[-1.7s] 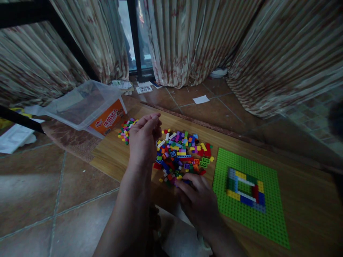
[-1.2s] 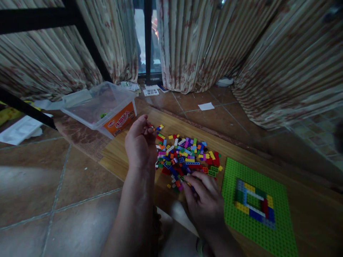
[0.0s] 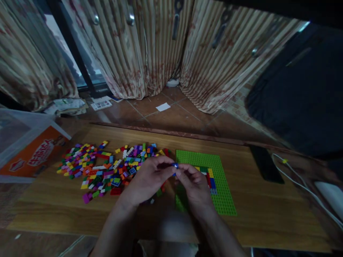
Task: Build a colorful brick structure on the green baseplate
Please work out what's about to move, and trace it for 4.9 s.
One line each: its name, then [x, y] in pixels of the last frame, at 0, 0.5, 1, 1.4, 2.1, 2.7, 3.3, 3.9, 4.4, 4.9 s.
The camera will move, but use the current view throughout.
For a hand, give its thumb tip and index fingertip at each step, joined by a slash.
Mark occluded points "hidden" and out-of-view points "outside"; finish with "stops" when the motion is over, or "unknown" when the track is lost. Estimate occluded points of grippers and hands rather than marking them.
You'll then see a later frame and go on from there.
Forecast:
blue brick: [175, 166] [203, 173] [200, 177] stops
left hand: [179, 169]/[180, 168] [196, 174]/[195, 172] [191, 175]/[193, 174] [189, 179]/[193, 178] stops
right hand: [175, 170]/[174, 169] [207, 178]/[204, 172] [204, 180]/[201, 176] [198, 182]/[198, 179] [199, 182]/[198, 179] [196, 181]/[197, 177] [200, 181]/[198, 177] [199, 181]/[197, 179] [198, 182]/[198, 182] [198, 181]/[197, 182]

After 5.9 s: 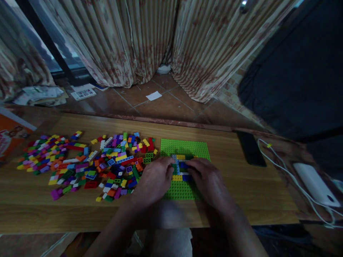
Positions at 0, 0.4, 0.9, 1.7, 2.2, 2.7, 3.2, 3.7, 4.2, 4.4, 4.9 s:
left hand: [171, 168]/[177, 166] [171, 168]/[177, 164] [179, 173]/[182, 164] [179, 175]/[182, 164] [178, 175]/[181, 162] [178, 175]/[181, 163] [178, 175]/[180, 165] [160, 151]/[163, 143] [109, 136]/[114, 134] [101, 135]/[105, 134] [98, 136]/[102, 135]
right hand: [190, 168]/[183, 165] [187, 164]/[183, 165] [193, 160]/[190, 159] [196, 160]/[196, 154] [191, 164]/[189, 163] [189, 163]/[186, 163] [188, 163]/[186, 164] [201, 156]/[199, 155] [158, 168]/[153, 168] [152, 168]/[147, 168] [140, 171]/[136, 165]

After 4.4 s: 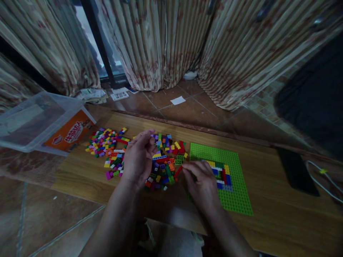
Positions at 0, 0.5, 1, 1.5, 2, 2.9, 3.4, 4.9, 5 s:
small orange brick: hidden [171, 166] [178, 167] [172, 161] [172, 163] [201, 166] [232, 167] [221, 171] [221, 170]
left hand: [154, 133]/[155, 132] [150, 134]/[152, 133] [152, 135]/[153, 134] [151, 136]/[153, 134] [150, 136]/[152, 134] [206, 170]/[206, 171] [217, 165]/[217, 167] [209, 172]/[212, 173] [209, 172]/[212, 173]
right hand: [186, 169]/[181, 168] [173, 170]/[170, 163] [179, 169]/[177, 166] [177, 163]/[170, 156] [174, 165]/[169, 161] [202, 171]/[197, 164] [231, 171]/[229, 166] [223, 172]/[217, 173] [224, 172]/[218, 170]

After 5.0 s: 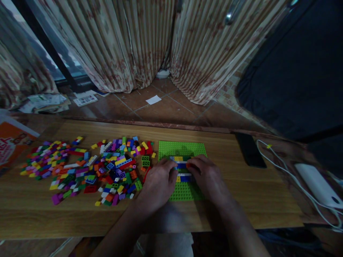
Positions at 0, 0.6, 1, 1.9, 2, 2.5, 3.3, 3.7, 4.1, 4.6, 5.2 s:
dark green brick: hidden hidden hidden hidden hidden hidden [128, 181] [131, 173] [149, 167] [164, 169] [188, 166]
left hand: [175, 170]/[179, 170] [174, 171]/[178, 170] [173, 172]/[177, 170] [103, 136]/[111, 138] [86, 137]/[93, 138] [74, 140]/[79, 139] [67, 141]/[70, 140] [98, 142]/[103, 143] [146, 167]/[151, 168] [165, 172]/[167, 167] [169, 170]/[175, 168]
right hand: [190, 166]/[185, 166] [189, 161]/[194, 153] [188, 161]/[194, 153] [189, 164]/[186, 163] [176, 170]/[174, 168] [136, 192]/[137, 183] [130, 186]/[123, 173] [129, 183]/[130, 167] [146, 172]/[142, 161] [168, 171]/[163, 179] [193, 170]/[189, 166]

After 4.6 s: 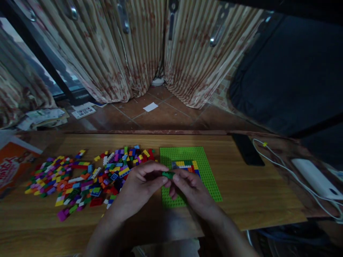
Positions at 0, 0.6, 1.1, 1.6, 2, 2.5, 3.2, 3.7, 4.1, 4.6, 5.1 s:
dark green brick: [168, 175] [190, 170] [185, 175] [185, 175] [187, 175] [186, 175] [185, 177] [187, 175] stops
left hand: [169, 178]/[171, 173] [172, 175]/[178, 173] [172, 177]/[179, 174] [174, 177]/[181, 173] [179, 180]/[185, 177] [181, 182]/[184, 182] [179, 184]/[182, 187] [177, 175]/[183, 175] [179, 175]/[183, 177] [184, 180]/[185, 183] [184, 180]/[184, 184]
right hand: [172, 176]/[168, 185] [195, 174]/[191, 170] [190, 176]/[186, 174] [191, 175]/[187, 171] [194, 174]/[190, 177] [191, 174]/[191, 180] [190, 174]/[188, 179] [205, 159]/[203, 163] [197, 171]/[194, 173] [191, 172]/[198, 170] [191, 172]/[197, 169]

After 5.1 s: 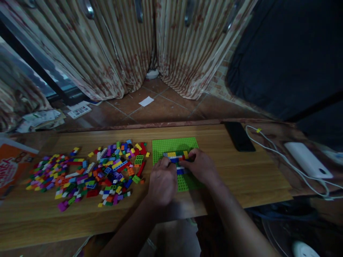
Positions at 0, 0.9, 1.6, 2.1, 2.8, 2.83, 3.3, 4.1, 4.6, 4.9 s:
dark green brick: [178, 165] [177, 165] [181, 164] [184, 163] [182, 164] [182, 164] [179, 165] [185, 158] [191, 152] [187, 156]
left hand: [174, 170]/[175, 173] [167, 166]/[171, 163] [181, 167]/[185, 161] [178, 167]/[183, 162] [177, 165]/[182, 157] [175, 164]/[180, 157] [173, 166]/[176, 166] [178, 168]/[178, 168] [178, 167]/[181, 170] [177, 167]/[180, 171]
right hand: [182, 162]/[189, 159] [188, 155]/[188, 159] [190, 156]/[188, 158] [191, 157]/[188, 159] [187, 161]/[186, 161] [187, 161]/[186, 161] [185, 164]/[182, 162] [191, 159]/[188, 157] [195, 154]/[194, 152] [191, 157]/[189, 156]

